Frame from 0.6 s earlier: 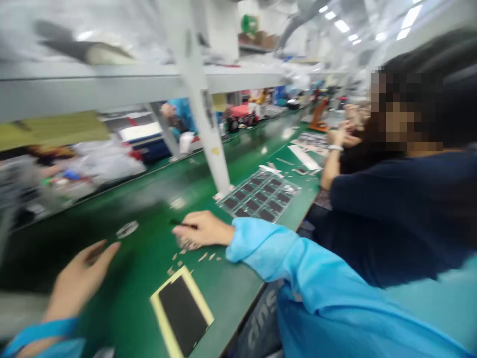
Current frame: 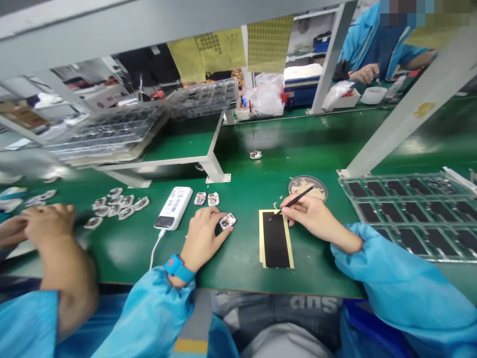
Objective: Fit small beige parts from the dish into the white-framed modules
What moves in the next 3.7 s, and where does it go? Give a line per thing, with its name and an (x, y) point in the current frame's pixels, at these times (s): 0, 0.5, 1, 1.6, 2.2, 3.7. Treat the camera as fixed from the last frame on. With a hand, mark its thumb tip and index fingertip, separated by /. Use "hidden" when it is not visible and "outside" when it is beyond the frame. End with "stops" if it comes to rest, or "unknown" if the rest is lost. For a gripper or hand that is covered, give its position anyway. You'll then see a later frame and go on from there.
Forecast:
white-framed module: (227, 221) (258, 197) (263, 214) (264, 215) (264, 214) (259, 206)
black tweezers: (296, 199) (293, 196) (294, 196) (291, 207) (295, 203) (454, 172)
left hand: (231, 228)/(229, 217) (270, 199)/(264, 192) (269, 210)/(269, 207) (268, 210)/(267, 205) (268, 207)/(268, 203) (270, 205)/(264, 201)
right hand: (282, 210)/(283, 206) (280, 204)/(281, 203) (280, 203)/(282, 202) (278, 211)/(276, 208) (281, 209)/(279, 205) (434, 181)/(449, 180)

